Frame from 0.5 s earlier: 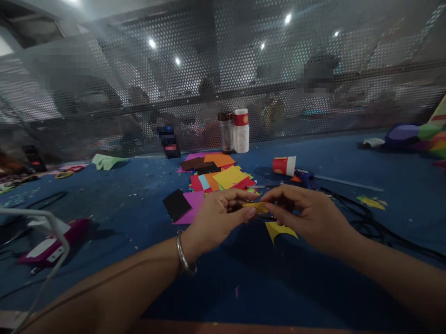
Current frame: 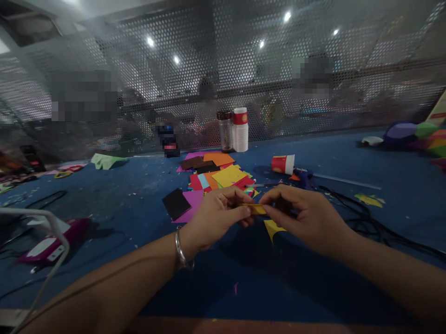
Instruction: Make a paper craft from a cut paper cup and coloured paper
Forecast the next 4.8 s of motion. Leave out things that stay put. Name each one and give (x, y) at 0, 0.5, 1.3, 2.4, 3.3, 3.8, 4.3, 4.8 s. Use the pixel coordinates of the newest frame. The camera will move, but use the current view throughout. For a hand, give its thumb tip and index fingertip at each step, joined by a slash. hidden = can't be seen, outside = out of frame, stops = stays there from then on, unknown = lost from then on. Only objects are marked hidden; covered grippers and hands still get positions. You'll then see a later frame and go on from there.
small folded yellow paper: (257, 210) (255, 205) (241, 191) (235, 191) (237, 192) (247, 196) stops
left hand: (258, 210)/(252, 206) (259, 207)/(250, 205) (236, 187)/(237, 182) (231, 194)/(233, 181) (232, 191)/(232, 180) (241, 195)/(241, 181) (244, 199)/(242, 180) (248, 200)/(244, 180)
right hand: (266, 208)/(261, 210) (264, 212)/(259, 211) (281, 215)/(279, 218) (263, 199)/(273, 213) (263, 195)/(275, 211) (264, 194)/(277, 213) (265, 194)/(269, 217) (264, 194)/(267, 216)

